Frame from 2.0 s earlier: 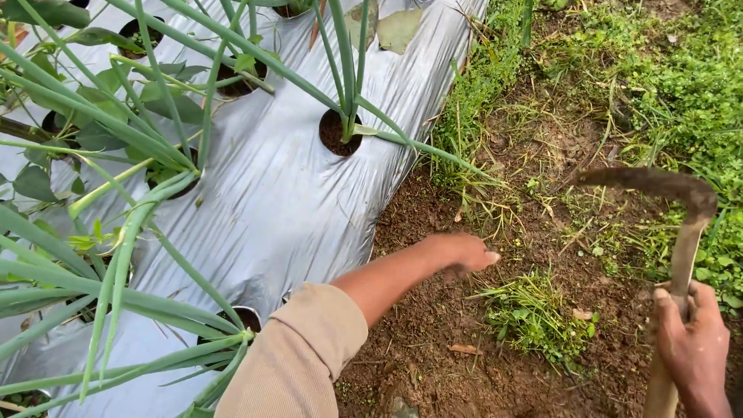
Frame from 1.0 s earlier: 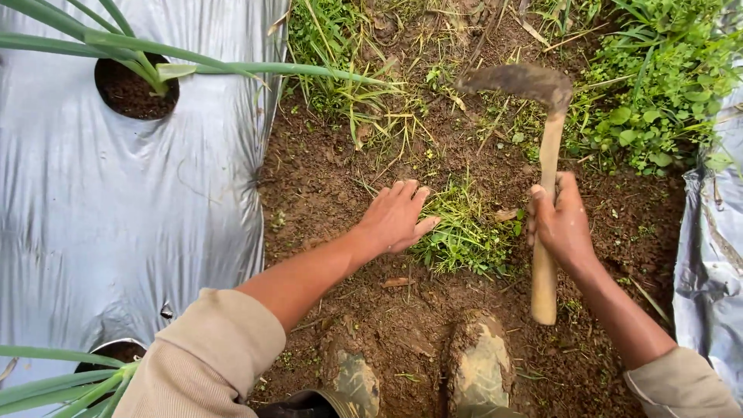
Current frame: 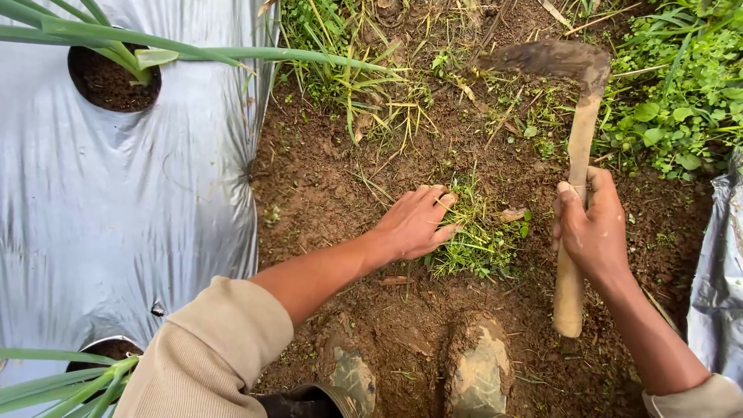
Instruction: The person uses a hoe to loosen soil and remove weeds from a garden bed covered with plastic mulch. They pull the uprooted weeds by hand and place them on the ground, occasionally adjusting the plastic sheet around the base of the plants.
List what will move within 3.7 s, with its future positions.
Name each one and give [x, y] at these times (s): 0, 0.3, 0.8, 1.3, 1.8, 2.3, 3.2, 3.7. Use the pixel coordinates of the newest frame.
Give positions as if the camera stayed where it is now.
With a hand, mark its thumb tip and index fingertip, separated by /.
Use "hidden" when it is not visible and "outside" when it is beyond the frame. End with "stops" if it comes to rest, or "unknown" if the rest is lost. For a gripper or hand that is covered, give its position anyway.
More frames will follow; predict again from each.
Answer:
curved hand hoe with wooden handle: [580, 142] [563, 160] [562, 148] [539, 184] [558, 221] [572, 214] [723, 188] [723, 189]
left hand: [459, 231]/[454, 195] [459, 233]/[454, 197] [458, 232]/[453, 197] [456, 232]/[451, 198] [469, 236]/[468, 190] [471, 228]/[453, 215] [435, 145]/[441, 142] [446, 150]/[439, 136]
right hand: [564, 186]/[568, 187] [553, 208]/[556, 208] [550, 199]/[552, 199] [549, 218]/[552, 218] [568, 262]/[573, 245] [583, 254]/[586, 236] [700, 235]/[699, 261] [699, 236]/[698, 259]

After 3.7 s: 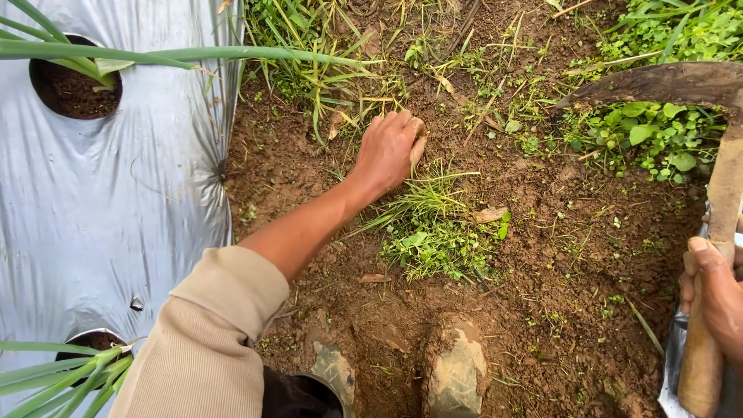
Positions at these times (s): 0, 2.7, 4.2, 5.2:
curved hand hoe with wooden handle: [726, 188] [692, 157] [490, 122] [526, 107]
small tuft of grass: [381, 107] hidden [373, 88] [358, 101]
left hand: [425, 144]/[419, 130] [436, 97]/[410, 77] [375, 99]/[377, 111] [366, 114]/[370, 128]
right hand: [696, 240]/[693, 265] [666, 221]/[662, 260] [487, 162]/[493, 164] [506, 158]/[513, 147]

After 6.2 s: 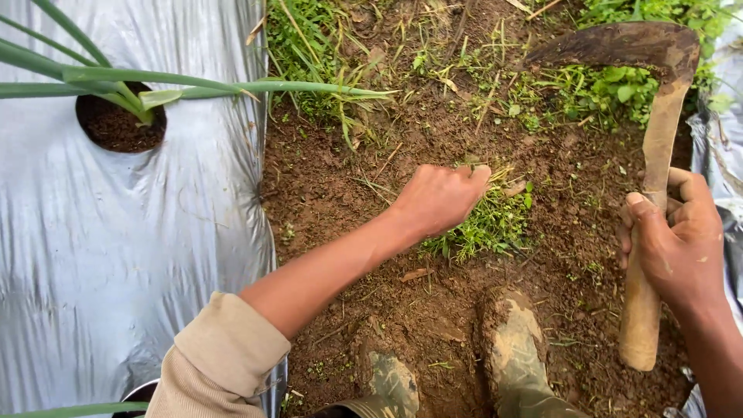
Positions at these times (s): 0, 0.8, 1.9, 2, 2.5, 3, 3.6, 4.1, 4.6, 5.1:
curved hand hoe with wooden handle: [658, 142] [570, 214] outside outside [482, 105] [546, 101] [444, 125] stops
pile of uprooted green weeds: [485, 221] [480, 222] [456, 238] [440, 228] stops
long green onion leaf: [269, 85] [269, 85] [269, 85] [269, 85] [269, 85] [269, 85] [263, 86] [200, 94] [193, 102] [242, 86]
left hand: [476, 179]/[464, 194] [472, 197]/[437, 170] [472, 202]/[464, 176] [437, 171]/[419, 178] [320, 129]/[326, 132] [304, 182]/[322, 166] [182, 137]/[157, 112] [174, 95]/[121, 39] [127, 53]/outside [64, 72]/outside
right hand: [633, 196]/[647, 185] [573, 251]/[567, 247] [667, 27]/outside [626, 27]/outside [544, 109]/[521, 84] [599, 96]/[586, 101] [293, 122]/[295, 117] [214, 101]/[210, 95] outside [263, 115]/[251, 85]

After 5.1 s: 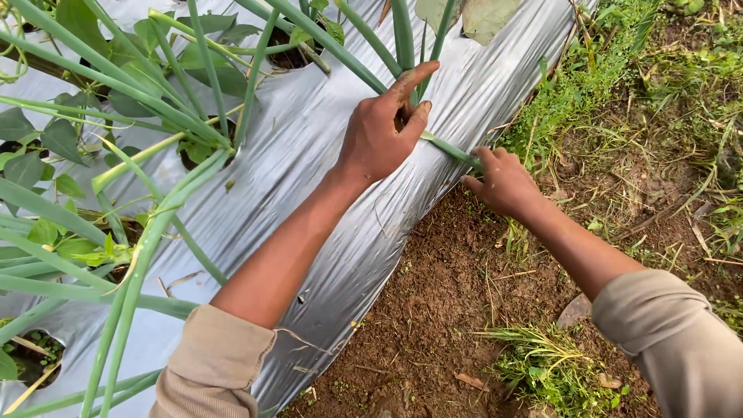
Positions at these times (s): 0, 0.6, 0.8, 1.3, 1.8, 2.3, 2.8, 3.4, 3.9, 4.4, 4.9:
long green onion leaf: [474, 161] [505, 137] [523, 128] [540, 145] [522, 27] [474, 128] [476, 131] [472, 138] [466, 145] stops
left hand: [425, 107]/[435, 63] [429, 114]/[453, 80] [425, 122]/[449, 81] [422, 122]/[441, 77] [425, 123]/[440, 86] [424, 142]/[434, 122] [398, 152]/[402, 137] [399, 99]/[404, 69] [406, 83]/[402, 65] [403, 91]/[398, 78] [396, 92]/[393, 62]
right hand: [464, 184]/[469, 159] [506, 149]/[485, 125] [498, 99]/[465, 103] [520, 81]/[480, 114] [465, 93]/[457, 73] [418, 90]/[420, 82] [423, 85]/[429, 84] [422, 81]/[425, 84] [417, 93]/[418, 88] [408, 82]/[407, 71] [411, 90]/[399, 71]

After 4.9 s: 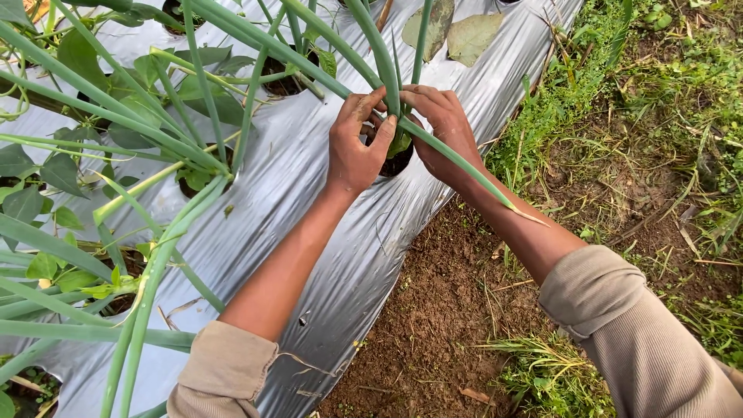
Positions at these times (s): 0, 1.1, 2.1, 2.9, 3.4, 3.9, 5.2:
long green onion leaf: [464, 165] [476, 155] [459, 156] [478, 192] [448, 239] [277, 221] [296, 136]
left hand: [390, 116]/[386, 88] [400, 97]/[402, 86] [393, 159]/[389, 153] [492, 229]/[492, 185] [452, 218]/[444, 217] [326, 192]/[350, 168] [367, 130]/[372, 123]
right hand: [405, 114]/[393, 97] [422, 109]/[415, 111] [509, 202]/[497, 188] [668, 327]/[658, 306] [645, 303]/[637, 277] [526, 257]/[514, 238] [564, 280]/[553, 260]

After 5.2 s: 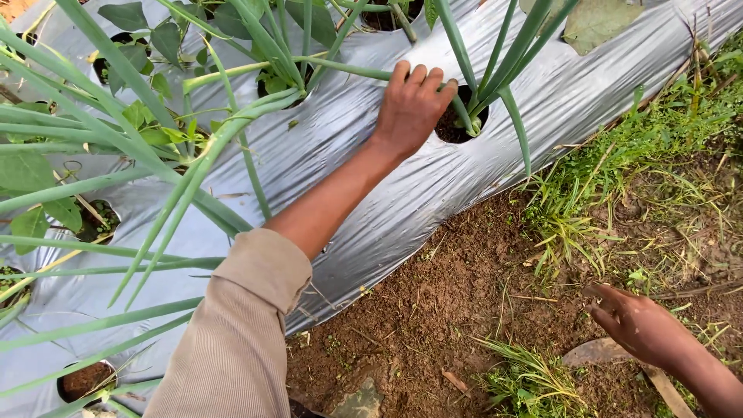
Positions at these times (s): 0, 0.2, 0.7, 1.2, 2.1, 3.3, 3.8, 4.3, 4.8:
curved hand hoe with wooden handle: [659, 381] [659, 381] [659, 381] [659, 381] [672, 402] outside outside outside outside
long green onion leaf: [374, 73] [416, 75] [421, 50] [379, 38] [378, 82] stops
left hand: [446, 86]/[453, 79] [490, 114]/[498, 110] [447, 96]/[464, 88] [424, 86]/[419, 64] [515, 248]/[514, 235] [628, 310]/[653, 287] [614, 288]/[622, 286] [622, 294]/[628, 285] [638, 293]/[638, 295]
right hand: [589, 308]/[586, 286] [584, 310]/[581, 285] [594, 314]/[589, 294] [615, 326]/[609, 303] outside outside outside outside outside

